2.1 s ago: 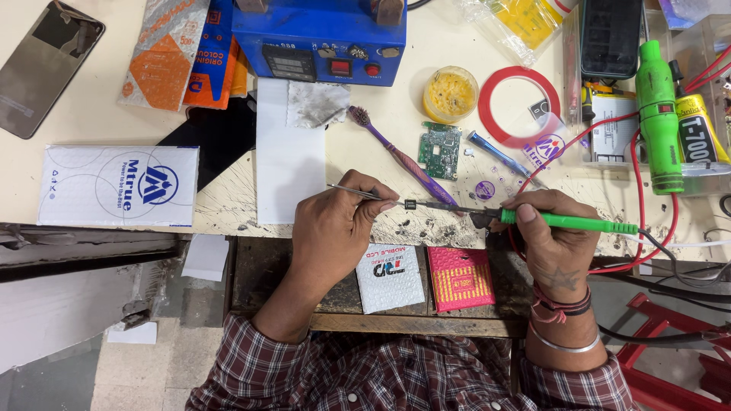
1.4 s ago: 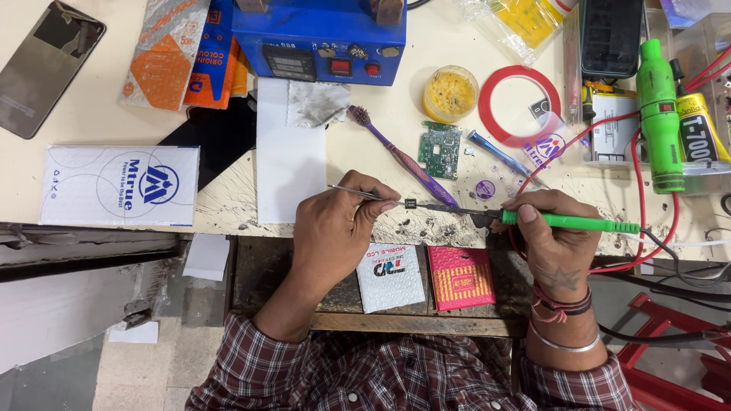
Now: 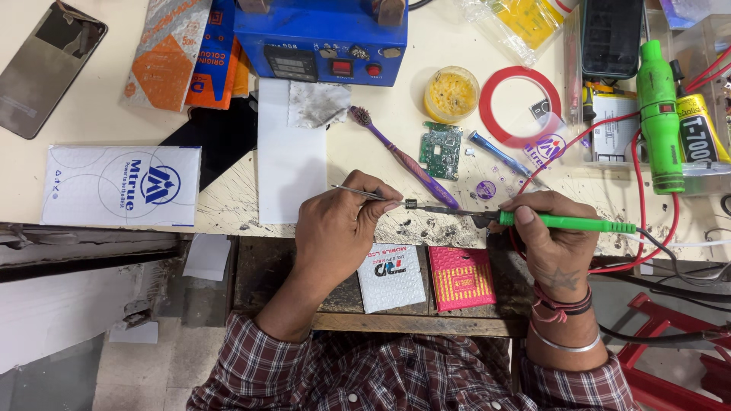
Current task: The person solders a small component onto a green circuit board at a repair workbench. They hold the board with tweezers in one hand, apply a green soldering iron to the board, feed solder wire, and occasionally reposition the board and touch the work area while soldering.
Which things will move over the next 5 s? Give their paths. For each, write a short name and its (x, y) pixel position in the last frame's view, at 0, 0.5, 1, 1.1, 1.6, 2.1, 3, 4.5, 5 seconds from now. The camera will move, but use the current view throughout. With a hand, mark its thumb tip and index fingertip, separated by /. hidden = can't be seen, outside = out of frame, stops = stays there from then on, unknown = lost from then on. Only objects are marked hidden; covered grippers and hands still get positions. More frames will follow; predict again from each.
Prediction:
green soldering iron: (535, 219) (532, 218) (532, 217) (531, 216) (528, 215) (520, 215) (514, 210) (528, 219) (527, 220)
left hand: (395, 199)/(382, 206) (393, 199)/(382, 202) (395, 198)/(386, 204) (394, 198)/(385, 202) (395, 196)/(384, 196) (391, 200)/(386, 194) (381, 196)/(374, 192) (392, 201)/(387, 201) (393, 201)/(384, 201)
right hand: (519, 207)/(510, 207) (516, 207)/(508, 207) (517, 207)/(507, 205) (517, 206)/(508, 205) (515, 206)/(506, 204) (508, 205)/(499, 203) (502, 202)/(493, 198) (513, 208)/(504, 208) (513, 209)/(505, 207)

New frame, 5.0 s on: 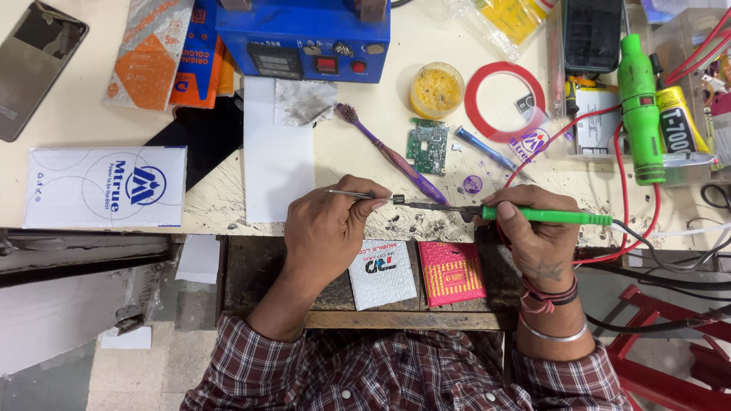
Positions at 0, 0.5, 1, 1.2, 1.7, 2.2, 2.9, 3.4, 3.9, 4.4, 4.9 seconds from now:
metal tweezers: (358, 194) (358, 194) (357, 192) (353, 191) (320, 230) (334, 173) (352, 188) (361, 186) (359, 188) stops
left hand: (383, 197)/(374, 197) (383, 196)/(376, 193) (380, 195)/(375, 192) (382, 193)/(364, 205) (370, 193)/(366, 190) (343, 173)/(353, 170) (379, 199)/(374, 189) (389, 192)/(384, 183) (385, 192)/(380, 188) (386, 191)/(380, 189) (384, 195)/(377, 195)
right hand: (501, 203)/(493, 201) (499, 201)/(490, 200) (498, 199)/(489, 196) (494, 200)/(485, 198) (492, 194)/(482, 193) (494, 196)/(485, 193) (499, 199)/(490, 196) (507, 198)/(496, 195) (508, 201)/(497, 202) stops

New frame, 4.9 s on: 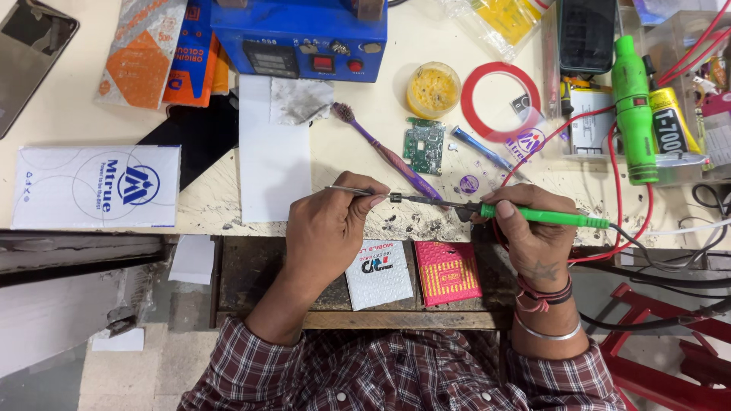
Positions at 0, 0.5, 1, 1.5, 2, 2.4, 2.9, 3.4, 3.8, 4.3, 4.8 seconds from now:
green soldering iron: (514, 212) (510, 211) (508, 211) (513, 210) (512, 208) (512, 208) (510, 207) (514, 204) (513, 206) (513, 207) (551, 218)
right hand: (500, 201)/(490, 199) (498, 201)/(488, 200) (496, 201)/(485, 198) (500, 199)/(490, 198) (499, 199)/(489, 197) (497, 200)/(488, 198) (498, 197)/(488, 196) (502, 192)/(493, 193) (501, 195)/(492, 195) (502, 195)/(493, 195) (563, 211)/(549, 202)

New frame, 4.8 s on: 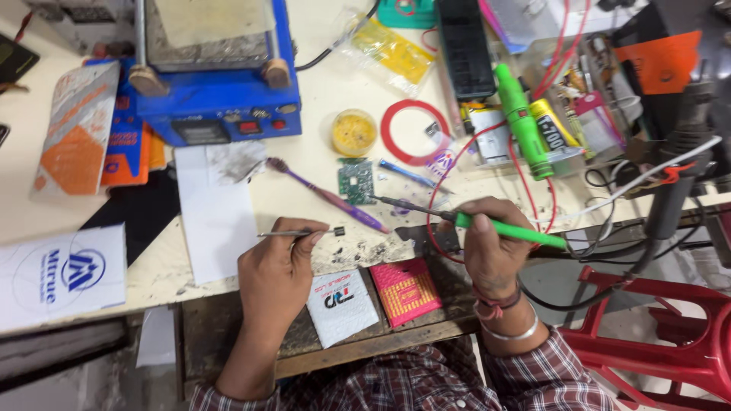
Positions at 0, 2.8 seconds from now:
metal tweezers: (292, 233) (320, 212)
black smartphone: (465, 48) (454, 25)
left hand: (319, 230)/(314, 226) (335, 215)/(326, 213)
right hand: (485, 215)/(474, 209) (427, 34)/outside

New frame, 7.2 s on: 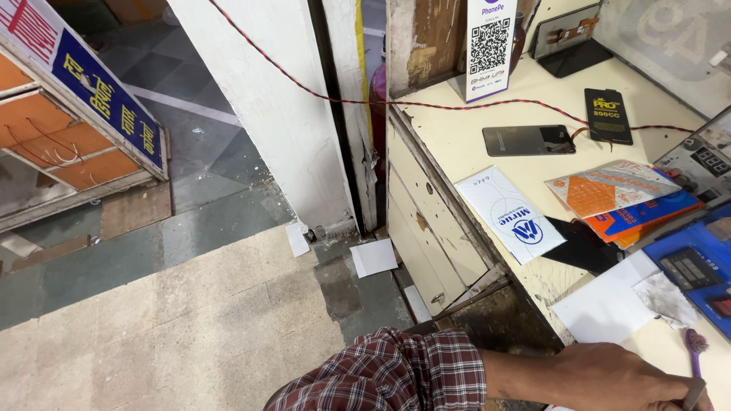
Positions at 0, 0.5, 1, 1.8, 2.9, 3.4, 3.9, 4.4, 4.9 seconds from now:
metal tweezers: (693, 394) (691, 396) (672, 405) (653, 399) (622, 391) (632, 408) stops

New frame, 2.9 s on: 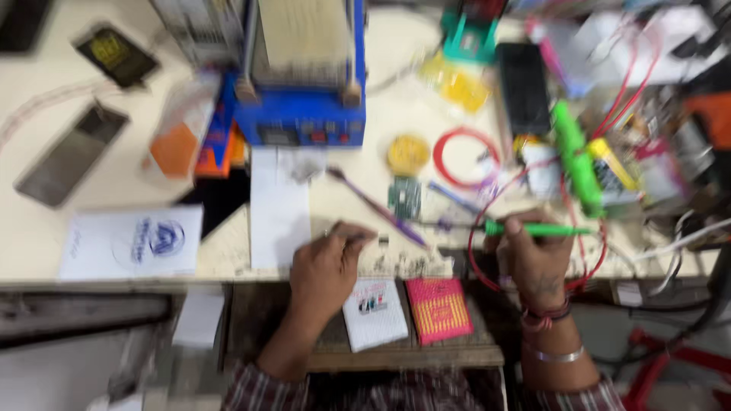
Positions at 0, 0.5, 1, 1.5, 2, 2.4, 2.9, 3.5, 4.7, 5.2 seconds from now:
green soldering iron: (509, 228) (497, 249) (495, 248) (493, 248) (490, 249) (488, 248) stops
right hand: (510, 221)/(506, 225) (492, 240)/(490, 244) (487, 240)/(486, 242) (487, 241)/(486, 242) (484, 241)/(482, 242) (481, 242)/(479, 242) (482, 241)/(478, 241) stops

